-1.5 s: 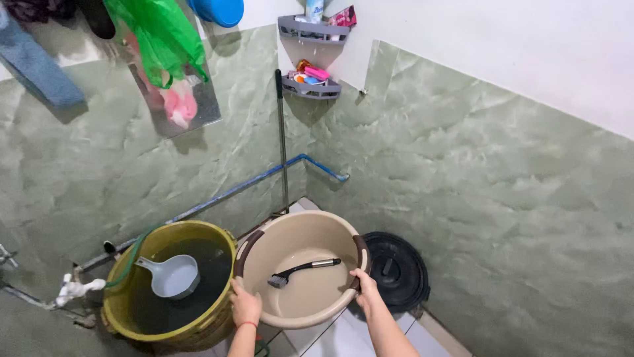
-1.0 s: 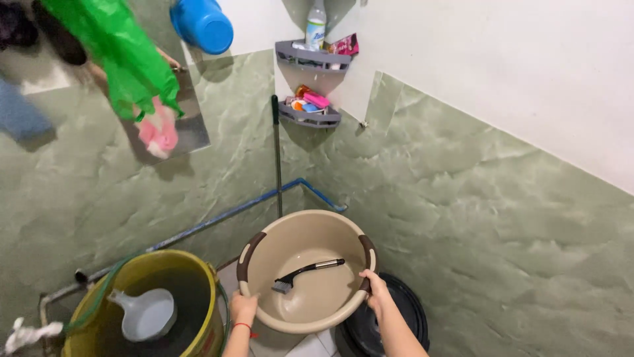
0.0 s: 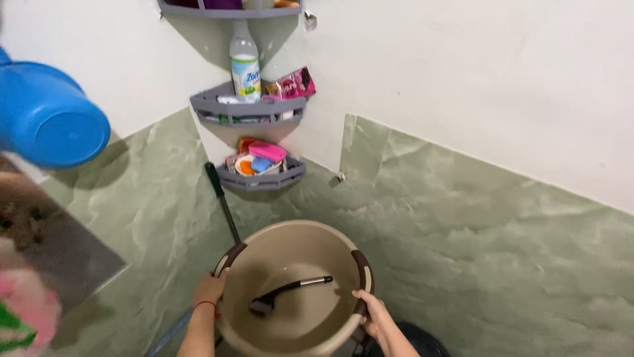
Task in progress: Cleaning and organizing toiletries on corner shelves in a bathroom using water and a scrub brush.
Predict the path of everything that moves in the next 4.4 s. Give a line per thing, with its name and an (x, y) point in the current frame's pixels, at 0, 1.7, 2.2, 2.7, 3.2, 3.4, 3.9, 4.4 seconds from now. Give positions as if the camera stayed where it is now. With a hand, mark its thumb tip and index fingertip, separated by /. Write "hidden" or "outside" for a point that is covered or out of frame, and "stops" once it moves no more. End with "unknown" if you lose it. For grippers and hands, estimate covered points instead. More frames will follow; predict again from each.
beige plastic basin: (293, 290) hidden hidden (313, 247) (304, 238) stops
pink scrub brush: (266, 151) (282, 148) (279, 197) (276, 245) stops
white soap dish with blue and orange soaps: (255, 165) (255, 165) (255, 165) (267, 165) (264, 150) (260, 140) (307, 217) (299, 217)
left hand: (228, 269)/(213, 276) (272, 166)/(277, 164) (281, 235)/(282, 235) (245, 167)/(245, 171) (251, 156)/(244, 156) (247, 152)/(243, 153) (299, 217)/(298, 215) (291, 188)/(293, 187)

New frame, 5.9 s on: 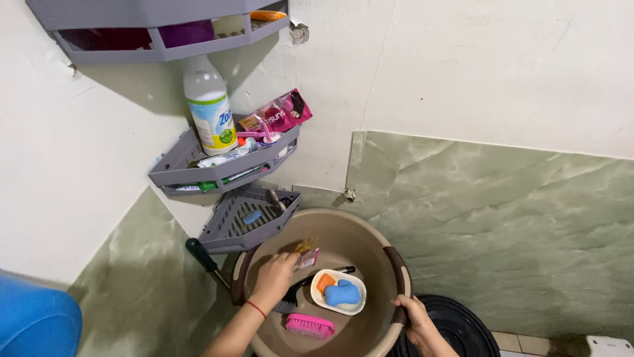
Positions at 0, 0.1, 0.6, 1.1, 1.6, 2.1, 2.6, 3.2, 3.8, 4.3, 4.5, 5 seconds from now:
bunch of silver and gold sachets: (306, 254) (298, 269) (296, 275) stops
small blue soap sliver: (252, 216) (252, 216) (258, 216) (263, 194) (302, 244) (340, 292) stops
small metal grooming tool: (276, 200) (276, 200) (276, 200) (276, 200) (276, 200) (272, 193) (273, 200) (292, 232) (321, 275) stops
black hair tie: hidden hidden hidden (285, 204) (285, 204) (285, 204) (285, 204) (285, 204) (286, 203) (286, 195) (335, 202) (351, 203)
left hand: (290, 263)/(295, 252) (287, 253)/(289, 247) (257, 223)/(254, 213) (268, 206)/(265, 200) (331, 277)/(335, 269) (284, 198)/(277, 190) (278, 199)/(279, 200) (290, 232)/(289, 222) (290, 208)/(290, 208) (290, 195)/(289, 192) (326, 205)/(331, 193) (345, 210)/(345, 199)
right hand: (395, 301)/(394, 295) (395, 301)/(393, 295) (396, 303)/(395, 298) (397, 305)/(395, 299) (395, 304)/(393, 297) (394, 308)/(392, 300) (392, 313)/(391, 305) (395, 315)/(393, 307) (395, 317)/(394, 308) (396, 321)/(395, 311) (395, 323)/(394, 312) (396, 329)/(393, 318)

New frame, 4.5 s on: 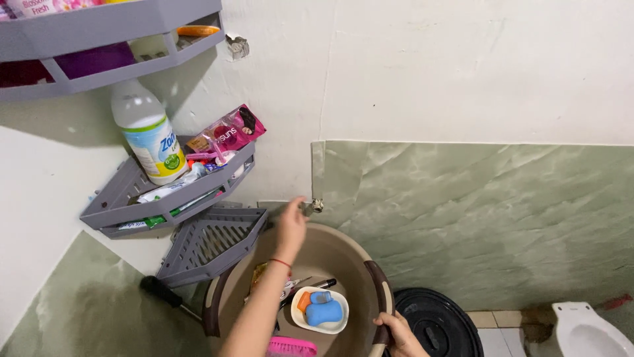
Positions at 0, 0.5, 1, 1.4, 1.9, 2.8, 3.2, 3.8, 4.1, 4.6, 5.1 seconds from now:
black hair tie: (306, 207) (323, 206) (318, 209) stops
crumpled white sachet: (169, 186) (169, 186) (169, 186) (181, 150) (313, 231) (306, 272) stops
gold foil sachet: hidden hidden hidden hidden (162, 192) (176, 184) (183, 180) (291, 265) (263, 299) stops
left hand: (298, 211)/(302, 198) (318, 214)/(317, 202) (239, 175)/(222, 148) (166, 145)/(154, 149) (296, 209)/(296, 207) (184, 196)/(168, 176) (172, 180)/(174, 175) (279, 247)/(279, 246) (247, 222)/(248, 214) (163, 197)/(156, 187) (169, 201)/(157, 182)

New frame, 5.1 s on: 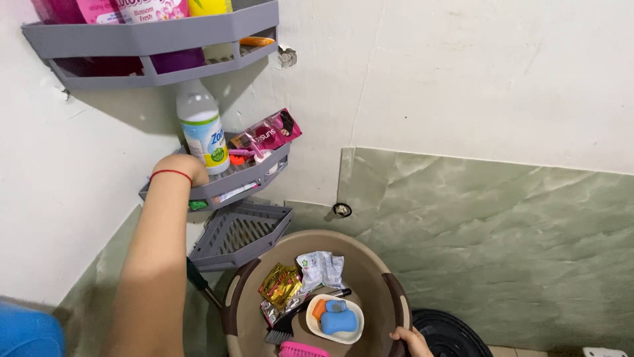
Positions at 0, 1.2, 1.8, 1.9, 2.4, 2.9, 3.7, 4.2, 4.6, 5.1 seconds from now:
green and white sachet: (197, 204) (202, 196) (282, 223) (293, 261) (288, 303) stops
pink razor: (242, 152) (242, 152) (242, 152) (242, 152) (251, 141) (261, 129) (308, 311) (308, 311) (308, 311) hidden
magenta Sunsilk sachet strip: (267, 133) (267, 133) (267, 133) (267, 133) (267, 133) (267, 133) (279, 125) (300, 116) (299, 291) (301, 310)
left hand: (206, 192)/(197, 174) (209, 183)/(198, 171) (266, 232)/(266, 216) (282, 257)/(283, 245) (259, 144)/(253, 140) (256, 131)/(254, 126) (268, 133)/(267, 114) (279, 142)/(281, 137) (306, 246)/(308, 238) (237, 149)/(238, 148)

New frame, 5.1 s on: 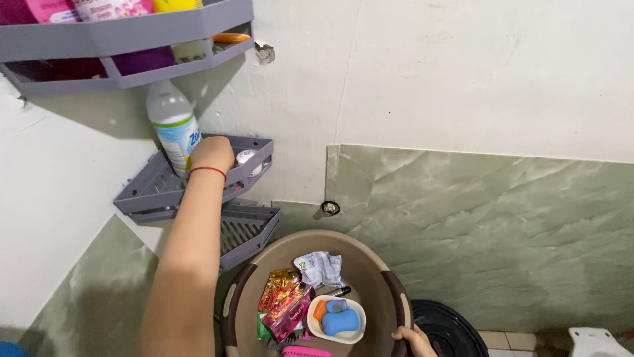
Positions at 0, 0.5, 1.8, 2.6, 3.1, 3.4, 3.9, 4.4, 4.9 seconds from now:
beige plastic basin: (318, 305) (314, 308) (314, 303) (318, 309) (323, 309) (324, 309) (350, 308) (412, 314) (464, 328)
small orange cap: hidden hidden (264, 188) (412, 313) stops
small round white jar: (247, 158) (247, 158) (247, 158) (245, 157) (271, 146) (338, 272) (465, 340) stops
left hand: (221, 152)/(222, 151) (224, 170)/(222, 164) (271, 200)/(270, 200) (247, 145)/(239, 142) (260, 143)/(257, 148) (335, 259)/(334, 260) (363, 294)/(362, 298) (302, 300)/(290, 291) (364, 310)/(347, 301)
right hand: (397, 331)/(394, 322) (395, 330)/(390, 321) (397, 333)/(393, 320) (399, 333)/(399, 318) (400, 337)/(397, 328) (400, 340)/(396, 332) outside/(408, 347) outside outside

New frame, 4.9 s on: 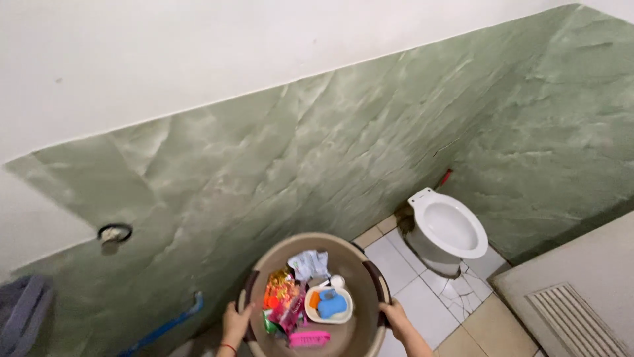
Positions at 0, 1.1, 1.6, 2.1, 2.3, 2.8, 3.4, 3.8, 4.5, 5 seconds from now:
beige plastic basin: (314, 300) (337, 258) (335, 264) stops
white Zonrox bleach bottle: outside outside outside outside outside outside outside outside (347, 251) (363, 297)
left hand: (254, 301)/(236, 301) (295, 281)/(278, 275) (292, 276)/(276, 267) (228, 245)/(222, 241) (175, 233)/(158, 217) outside outside (11, 202)/outside (342, 270)/(333, 239) (304, 283)/(294, 264)
right hand: (378, 306)/(378, 300) (392, 287)/(400, 272) (362, 273)/(377, 259) (286, 220)/(287, 212) (230, 214)/(233, 195) (105, 206)/(113, 181) (111, 176)/(122, 141) (120, 179)/(126, 122) (353, 258)/(356, 246) (371, 294)/(370, 286)

